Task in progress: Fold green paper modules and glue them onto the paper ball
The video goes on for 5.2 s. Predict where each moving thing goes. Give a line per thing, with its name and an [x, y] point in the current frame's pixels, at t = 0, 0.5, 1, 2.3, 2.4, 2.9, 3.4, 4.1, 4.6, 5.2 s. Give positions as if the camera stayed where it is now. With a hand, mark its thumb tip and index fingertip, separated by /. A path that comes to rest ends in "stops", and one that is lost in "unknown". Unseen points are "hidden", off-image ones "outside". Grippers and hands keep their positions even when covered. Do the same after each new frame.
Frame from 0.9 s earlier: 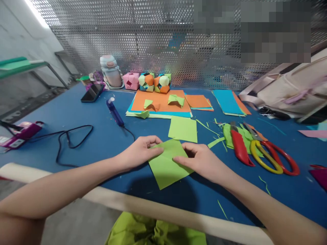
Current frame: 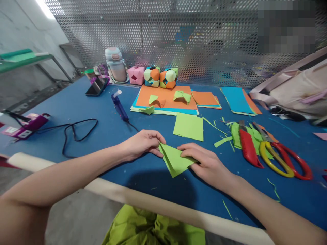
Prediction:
green paper square: [176, 160] [175, 161] [175, 161] [183, 161] [183, 161] [180, 161] [179, 162] [177, 161] [178, 156] [184, 166]
left hand: [161, 146]/[164, 144] [167, 145]/[165, 144] [169, 146]/[165, 142] [170, 140]/[173, 143] [171, 139]/[173, 145] [173, 139]/[169, 147] [172, 139]/[169, 146] [172, 137]/[168, 143] [183, 163]/[178, 152] [182, 168]/[180, 157]
right hand: [194, 159]/[181, 160] [193, 159]/[180, 160] [193, 159]/[179, 161] [185, 149]/[185, 158] [184, 149]/[184, 158] [183, 151]/[183, 160] [181, 153]/[184, 161] [182, 152]/[181, 158] [186, 148]/[185, 156] [183, 145]/[182, 153]

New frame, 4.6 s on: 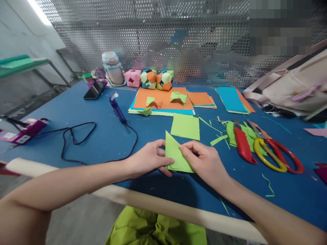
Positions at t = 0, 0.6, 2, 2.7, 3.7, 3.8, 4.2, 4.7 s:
green paper square: [175, 155] [181, 165] [177, 158] [185, 171] [175, 149] [175, 150] [176, 150] [172, 140]
left hand: [180, 162]/[175, 151] [179, 167]/[177, 157] [174, 169]/[177, 154] [176, 179]/[181, 164] [177, 162]/[175, 149] [178, 162]/[176, 149] [178, 162]/[175, 148] [173, 152]/[171, 138]
right hand: [182, 147]/[182, 155] [179, 145]/[179, 153] [181, 149]/[180, 155] [178, 146]/[182, 157] [181, 145]/[186, 153] [182, 145]/[190, 156] [184, 143]/[194, 154] [208, 125]/[205, 139]

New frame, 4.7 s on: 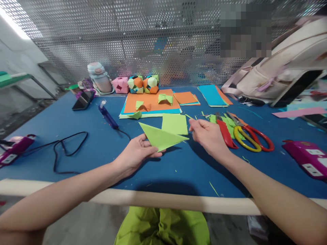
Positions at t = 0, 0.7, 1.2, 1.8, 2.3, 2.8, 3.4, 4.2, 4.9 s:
green paper square: [162, 138] [166, 133] [164, 135] [168, 158] [170, 156] [165, 138] [162, 138] [165, 143] [165, 145]
left hand: [164, 148]/[161, 136] [154, 134]/[154, 134] [154, 136]/[153, 136] [166, 148]/[157, 159] [166, 146]/[159, 157] [162, 142]/[156, 132] [163, 149]/[161, 135] [159, 137]/[163, 133] [155, 137]/[162, 133]
right hand: [190, 120]/[191, 133] [175, 135]/[184, 141] [177, 130]/[178, 136] [167, 148]/[176, 152] [174, 132]/[176, 142] [173, 135]/[174, 141] [173, 136]/[174, 145] [170, 141]/[183, 145] [168, 142]/[169, 145]

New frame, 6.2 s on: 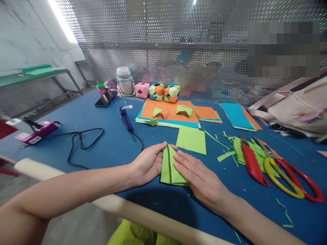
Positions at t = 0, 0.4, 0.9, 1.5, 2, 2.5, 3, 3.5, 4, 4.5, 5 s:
left hand: [167, 145]/[176, 148] [167, 146]/[175, 148] [166, 147]/[170, 148] [165, 144]/[174, 149] [170, 147]/[174, 148] [168, 146]/[174, 149] [167, 147]/[173, 150] [173, 153]/[175, 153] [173, 154]/[178, 153] [170, 149]/[175, 147] [179, 153]/[184, 153]
right hand: [189, 176]/[174, 165] [182, 181]/[168, 171] [184, 182]/[167, 170] [180, 182]/[164, 172] [181, 181]/[165, 172] [177, 182]/[163, 172] [176, 183]/[164, 175] [177, 180]/[165, 173] [178, 182]/[165, 173] [196, 161]/[188, 158] [180, 162]/[183, 173]

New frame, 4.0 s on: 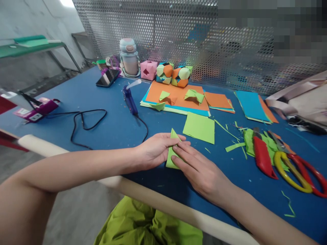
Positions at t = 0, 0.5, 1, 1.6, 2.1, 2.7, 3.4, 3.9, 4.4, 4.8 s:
green paper square: [174, 151] [179, 151] [184, 157] [177, 143] [180, 149] [181, 155] [179, 154] [179, 153] [183, 160] [186, 160]
left hand: [180, 140]/[186, 140] [177, 135]/[184, 133] [188, 139]/[194, 139] [173, 128]/[178, 125] [177, 131]/[184, 130] [192, 143]/[190, 145] [191, 137]/[184, 142] [182, 129]/[178, 135] [190, 133]/[185, 138] [186, 132]/[186, 138]
right hand: [184, 168]/[171, 159] [208, 148]/[198, 145] [189, 148]/[189, 160] [207, 137]/[201, 152] [193, 153]/[195, 166] [187, 151]/[192, 169] [185, 153]/[187, 169] [188, 151]/[187, 167] [188, 150]/[187, 159] [191, 151]/[189, 162]

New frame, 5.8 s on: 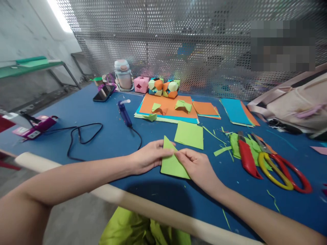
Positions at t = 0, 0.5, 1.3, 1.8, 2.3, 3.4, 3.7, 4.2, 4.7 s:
green paper square: [172, 162] [176, 154] [176, 149] [181, 147] [182, 153] [181, 154] [176, 163] [174, 154] [174, 156]
left hand: [176, 148]/[176, 146] [182, 161]/[179, 154] [177, 148]/[164, 154] [172, 149]/[163, 150] [171, 157]/[173, 143] [176, 154]/[179, 146] [178, 156]/[182, 151] [171, 144]/[177, 141] [171, 144]/[176, 144]
right hand: [176, 153]/[176, 163] [181, 147]/[181, 157] [181, 162]/[180, 141] [191, 144]/[188, 150] [190, 147]/[185, 144] [188, 152]/[185, 145] [185, 157]/[181, 151] [186, 153]/[186, 155] [186, 149]/[188, 156]

